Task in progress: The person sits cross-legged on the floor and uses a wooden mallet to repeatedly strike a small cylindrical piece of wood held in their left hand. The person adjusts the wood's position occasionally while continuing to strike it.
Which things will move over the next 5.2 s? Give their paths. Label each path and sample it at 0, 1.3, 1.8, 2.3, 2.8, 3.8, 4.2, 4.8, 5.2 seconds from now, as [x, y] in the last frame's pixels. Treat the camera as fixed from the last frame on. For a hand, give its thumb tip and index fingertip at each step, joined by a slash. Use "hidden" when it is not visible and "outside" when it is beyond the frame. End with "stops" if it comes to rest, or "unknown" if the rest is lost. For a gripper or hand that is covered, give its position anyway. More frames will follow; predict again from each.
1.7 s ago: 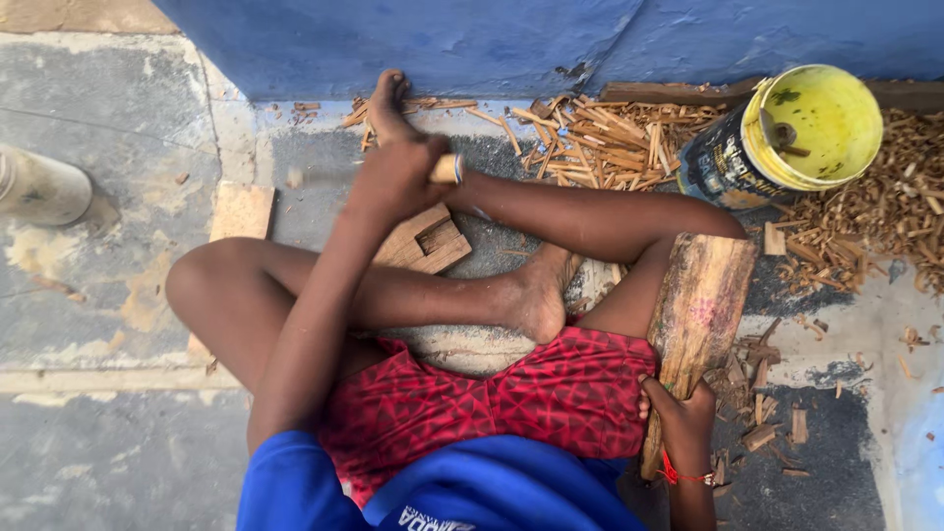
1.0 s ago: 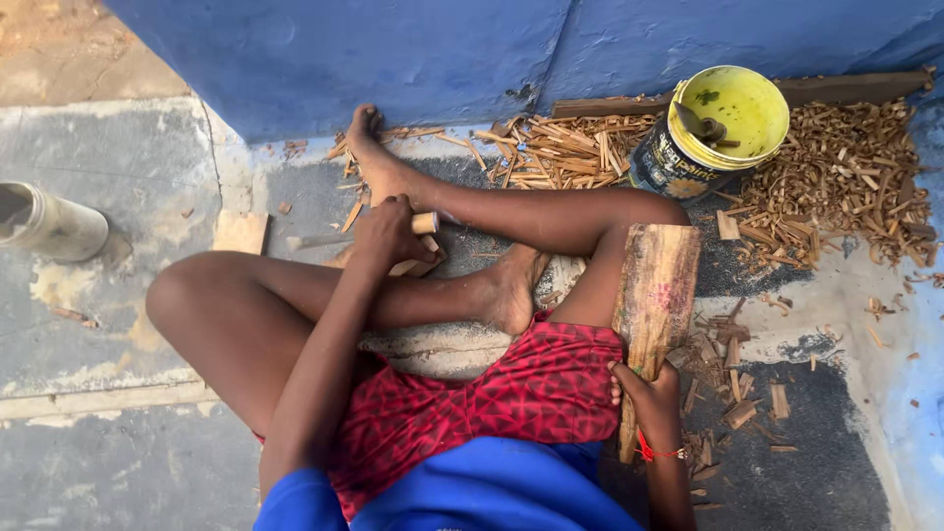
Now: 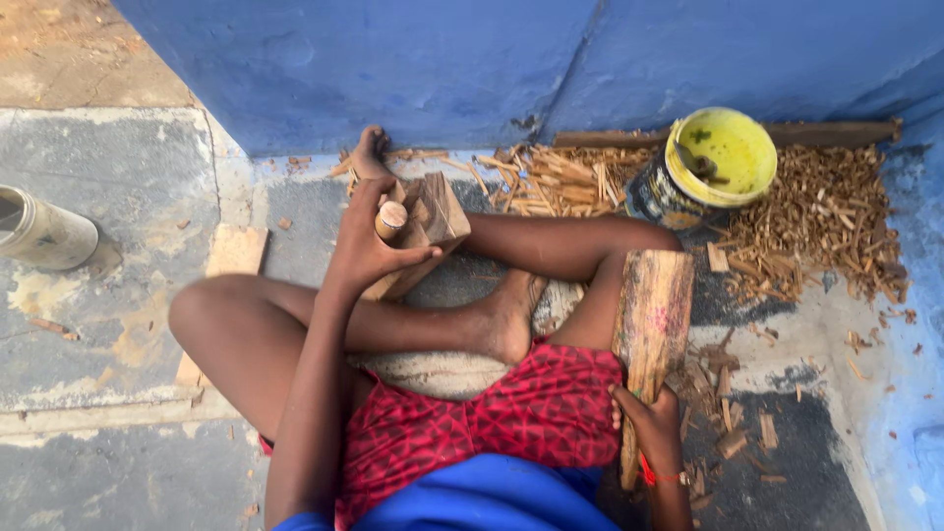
wooden-handled chisel: [381, 226] [219, 211] [200, 174] [250, 173] [250, 160] [353, 125] [334, 124] [315, 141] [310, 139]
wooden mallet: [651, 336] [663, 320] [662, 311] [661, 315] [659, 314] [647, 314] [653, 315] [646, 189] [474, 118]
notched wooden block: [420, 233] [358, 251] stops
left hand: [436, 255]/[396, 187] [268, 192]/[249, 164] [217, 160]/[220, 131] [312, 142]/[255, 113] [298, 140]/[273, 128] [412, 105]/[394, 91] [390, 99]/[366, 86] [375, 105]/[344, 119] [354, 98]/[346, 94]
right hand: [615, 391]/[619, 391] [627, 376]/[636, 378] [625, 364]/[630, 361] [627, 370]/[631, 370] [623, 368]/[627, 372] [610, 364]/[621, 359] [614, 367]/[628, 357] [619, 288]/[623, 266] [514, 232]/[514, 196]

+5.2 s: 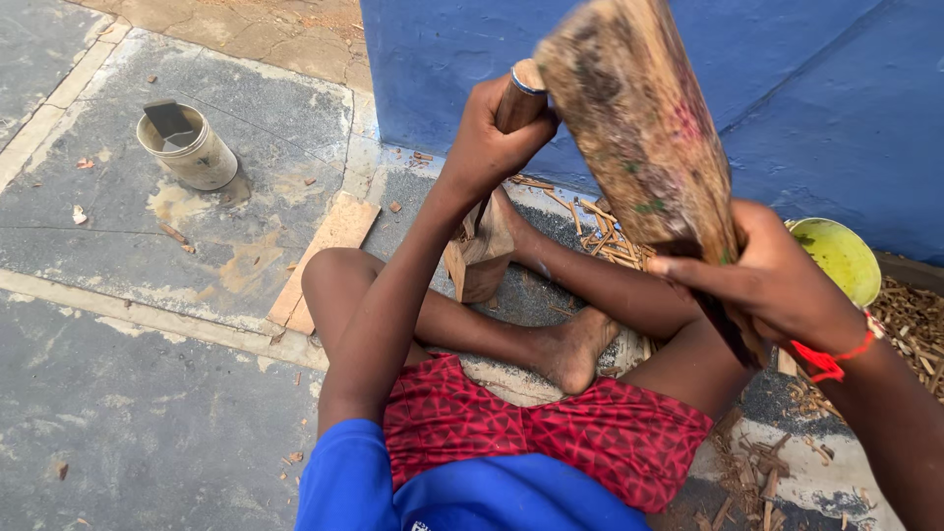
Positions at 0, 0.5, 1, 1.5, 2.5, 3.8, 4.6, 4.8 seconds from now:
wooden-handled chisel: [503, 142] [506, 137] [501, 138] [511, 134] [522, 142] [519, 148] [531, 138] [517, 152]
wooden mallet: [656, 162] [642, 99] [645, 73] [784, 95] [785, 125] [651, 145] [903, 189] [646, 141]
left hand: [555, 119]/[547, 114] [555, 121]/[537, 124] [544, 118]/[520, 126] [559, 115]/[532, 119] [573, 120]/[553, 113] [568, 115]/[553, 109] [575, 114]/[555, 118] [570, 118]/[555, 122]
right hand: [663, 268]/[663, 238] [649, 209]/[641, 144] [687, 191]/[672, 118] [724, 162]/[746, 140] [780, 143]/[774, 132] [651, 209]/[656, 181] [707, 151]/[703, 145] [675, 186]/[685, 166]

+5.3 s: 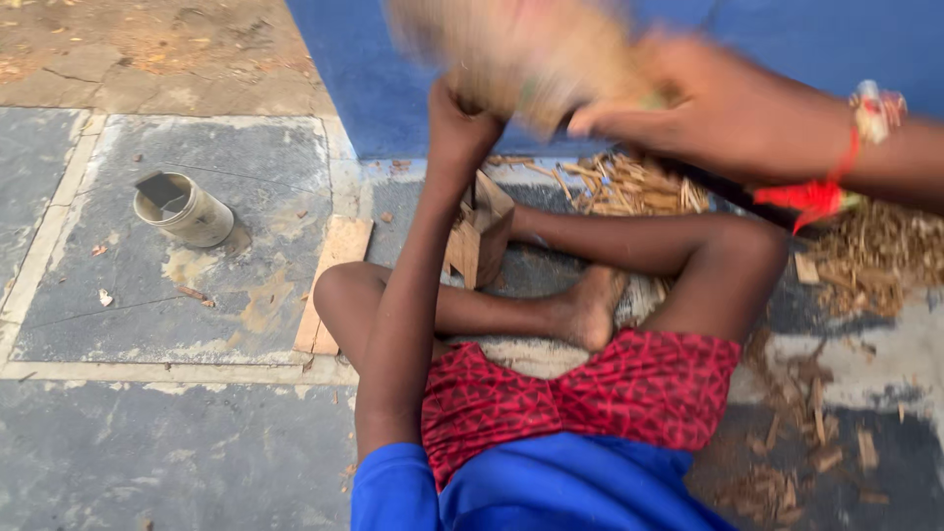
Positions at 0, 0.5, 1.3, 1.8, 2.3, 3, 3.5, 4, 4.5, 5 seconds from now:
wooden-handled chisel: [470, 136] [468, 138] [472, 153] [463, 147] [429, 169] [502, 115] [651, 195] [619, 211] [593, 213] [591, 204]
wooden mallet: [568, 71] [684, 0] [617, 50] [579, 98] [570, 263] [644, 292] [670, 368] [627, 384] [623, 378] [620, 388]
notched wooden block: [481, 235] [481, 235] [481, 235] [481, 235] [481, 235] [475, 232] [498, 247] [494, 257] [512, 236] [512, 236]
left hand: [513, 93]/[503, 96] [500, 99]/[484, 113] [500, 119]/[487, 129] [502, 121]/[489, 128] [460, 145]/[445, 153] [534, 97]/[532, 70] [675, 201]/[695, 165] [654, 203]/[656, 181] [639, 211]/[629, 191] [626, 189]/[620, 196]
right hand: [600, 134]/[643, 122] [626, 162]/[670, 122] [644, 126]/[664, 106] [615, 154]/[627, 157] [568, 318]/[564, 303] [619, 333]/[624, 329] [631, 414]/[641, 404] [602, 431]/[611, 419] [597, 424]/[608, 412] [601, 436]/[618, 409]

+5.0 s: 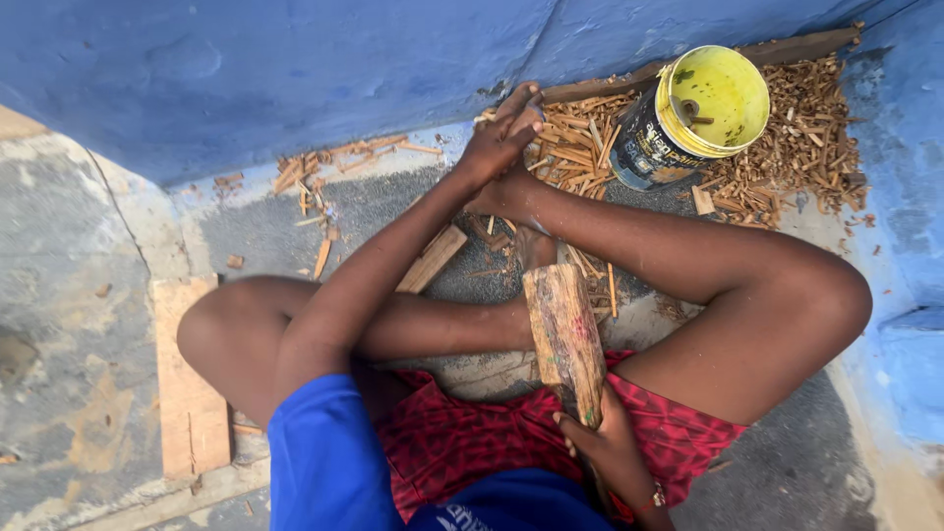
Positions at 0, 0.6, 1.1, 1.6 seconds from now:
wooden-handled chisel: [499, 148] [493, 151] [412, 239] [429, 219]
left hand: [538, 126]/[529, 129] [530, 134]/[515, 140] [439, 201]/[430, 226] [463, 185]/[444, 206]

